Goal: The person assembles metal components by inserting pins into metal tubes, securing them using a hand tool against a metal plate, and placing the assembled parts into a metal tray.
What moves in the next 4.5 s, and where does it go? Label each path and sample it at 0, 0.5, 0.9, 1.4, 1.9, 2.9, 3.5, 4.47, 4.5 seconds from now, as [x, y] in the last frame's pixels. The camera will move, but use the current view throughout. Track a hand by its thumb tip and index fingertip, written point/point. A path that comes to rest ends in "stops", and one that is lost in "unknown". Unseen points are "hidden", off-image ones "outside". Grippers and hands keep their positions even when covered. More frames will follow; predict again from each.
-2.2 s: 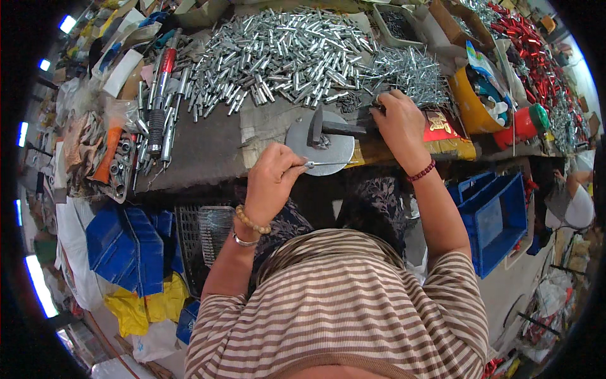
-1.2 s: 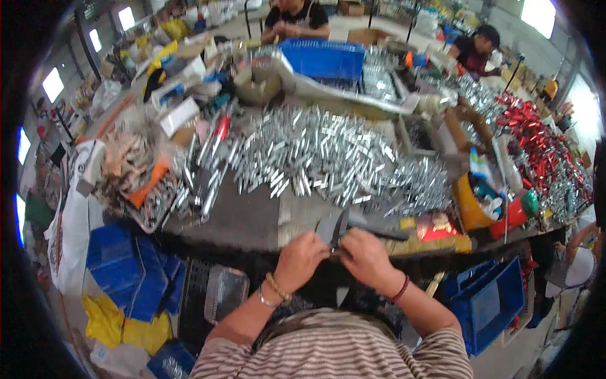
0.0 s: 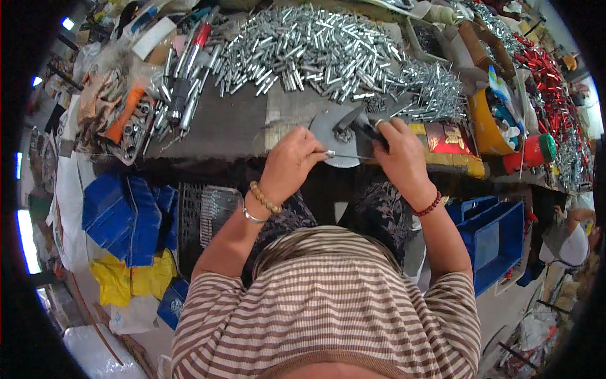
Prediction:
dark-handled hammer: [367, 129] [359, 156] [359, 137] stops
silver metal tube with pin: [331, 153] [328, 160] [331, 160] [328, 167] [250, 187] hidden hidden hidden hidden
silver metal tube: hidden hidden hidden hidden hidden hidden [258, 84] [316, 155] [316, 154]
left hand: [321, 157]/[318, 152] [321, 161]/[319, 154] [320, 163]/[321, 155] [322, 171]/[313, 147] [249, 184]/[232, 173] [195, 218]/[192, 220] [255, 95]/[256, 87] [316, 161]/[318, 147] [318, 161]/[319, 146]
right hand: [378, 143]/[379, 128] [368, 178]/[366, 167] [363, 170]/[365, 157] [338, 203]/[348, 196] [361, 168]/[361, 157] [354, 168]/[352, 163] [358, 183]/[359, 177] [409, 134]/[404, 131] [408, 134]/[404, 131]

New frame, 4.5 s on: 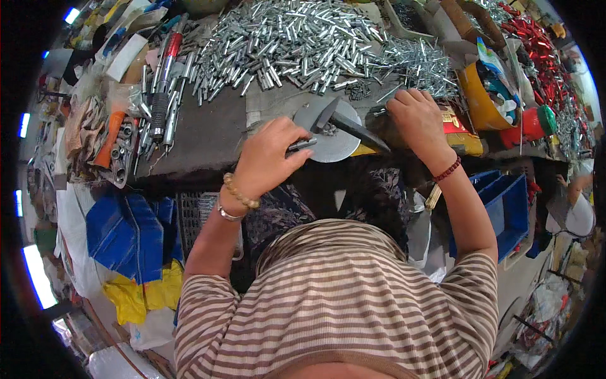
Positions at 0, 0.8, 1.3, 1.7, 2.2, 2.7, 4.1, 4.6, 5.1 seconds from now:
dark-handled hammer: [347, 125] [347, 125] [347, 125] [347, 125] [347, 125] [347, 125] [348, 136] [335, 151] [348, 122]
thin metal pin: hidden [331, 145] [332, 146] [328, 146] [337, 146] [326, 145] [338, 144] [341, 134] [326, 133]
right hand: [398, 112]/[393, 109] [355, 150]/[357, 145] [355, 149]/[352, 144] [353, 147]/[347, 142] [371, 96]/[378, 91] [328, 143]/[327, 124] [366, 158]/[361, 143] [357, 172]/[347, 159] [355, 145]/[352, 126]

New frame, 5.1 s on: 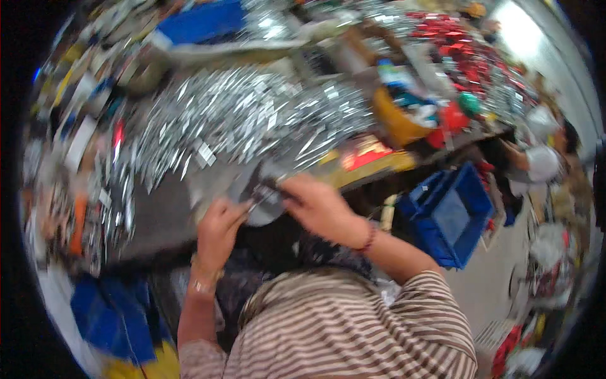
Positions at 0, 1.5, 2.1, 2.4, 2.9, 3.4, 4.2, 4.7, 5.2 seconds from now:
dark-handled hammer: [275, 186] [280, 175] stops
thin metal pin: [262, 197] [266, 209] [265, 212] [264, 212] [282, 192] [278, 198] [258, 213] [262, 218] [262, 212]
left hand: [243, 217]/[248, 206] [247, 217]/[247, 209] [249, 214]/[247, 209] [249, 213]/[246, 209] [249, 216]/[250, 207] [240, 204]/[241, 197] [242, 221]/[244, 210] [246, 222]/[251, 214] [250, 223]/[251, 215]
right hand: [289, 203]/[282, 186] [279, 212]/[282, 203] [278, 213]/[279, 206] [279, 213]/[278, 205] [282, 195]/[285, 186] [291, 188]/[291, 175] [278, 215]/[279, 206] [282, 216]/[277, 212] [279, 211]/[276, 204]

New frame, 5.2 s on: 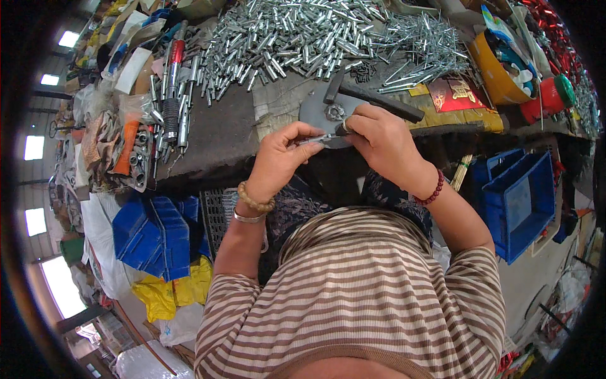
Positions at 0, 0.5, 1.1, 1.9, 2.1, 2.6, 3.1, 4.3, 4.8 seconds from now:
dark-handled hammer: [367, 97] [367, 97] [354, 118] [349, 101] stops
silver metal tube: [313, 140] [318, 132] [324, 131] [325, 135] [322, 138] [317, 138] [242, 199] hidden hidden
thin metal pin: [334, 135] [344, 128] [348, 128] [348, 131] [341, 148] [332, 165] [265, 209] hidden hidden
left hand: [318, 146]/[321, 137] [316, 137]/[315, 129] [320, 137]/[315, 130] [319, 140]/[318, 133] [316, 140]/[314, 128] [321, 153]/[303, 130] [248, 201]/[236, 200] [181, 170]/[187, 171] [255, 81]/[247, 79]
right hand: [353, 138]/[352, 130] [357, 119]/[353, 108] [376, 138]/[370, 126] [371, 124]/[364, 115] [360, 158]/[363, 148] [340, 184]/[346, 173] [368, 128]/[364, 118] [359, 146]/[354, 139] [398, 121]/[405, 115]

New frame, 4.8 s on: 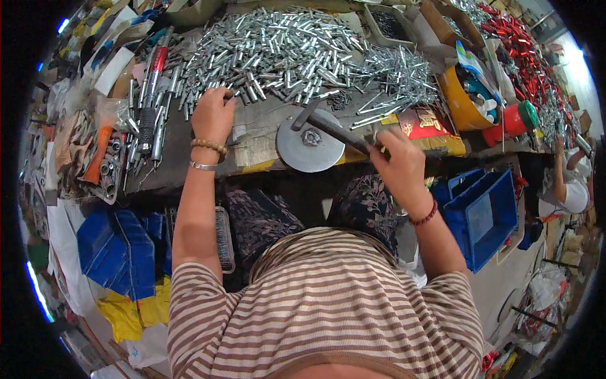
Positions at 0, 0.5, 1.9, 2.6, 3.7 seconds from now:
silver metal tube: [229, 96] [292, 157] [298, 157] [301, 158] [294, 147]
thin metal pin: hidden hidden [315, 156] [329, 156] hidden
left hand: [235, 99]/[227, 96] [292, 162]/[289, 154] [293, 162]/[293, 155] [294, 165]/[293, 158] [289, 158]/[290, 152]
right hand: [371, 148]/[378, 143] [375, 128]/[371, 118] [331, 156]/[327, 154] [354, 109]/[355, 101] [311, 158]/[307, 152]

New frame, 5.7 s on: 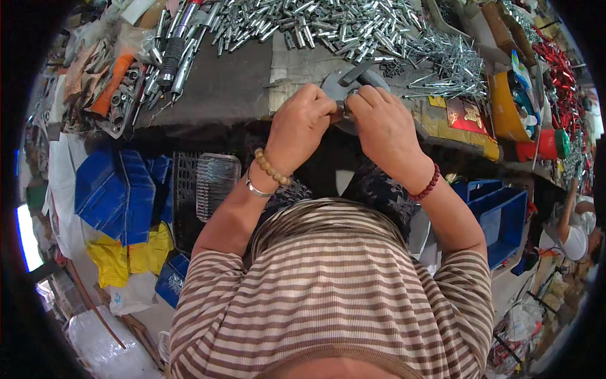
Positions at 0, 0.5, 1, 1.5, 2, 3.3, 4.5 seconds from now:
dark-handled hammer: [367, 81] [367, 81] [385, 101] [383, 106] [378, 126] [375, 89] [375, 89]
silver metal tube: [339, 104] [340, 110] [342, 111] [342, 111] [338, 113] [327, 117] hidden
thin metal pin: hidden hidden [371, 116] [365, 114] [376, 113] [334, 149] hidden
left hand: [326, 116]/[329, 111] [329, 112]/[330, 106] [333, 114]/[332, 108] [330, 115]/[331, 109] [331, 114]/[333, 107] [329, 132]/[312, 102] [213, 174]/[201, 172]
right hand: [360, 116]/[354, 109] [356, 114]/[355, 106] [403, 129]/[407, 111] [397, 135]/[396, 116] [395, 156]/[388, 141] [338, 170]/[341, 160] [340, 171]/[337, 165]

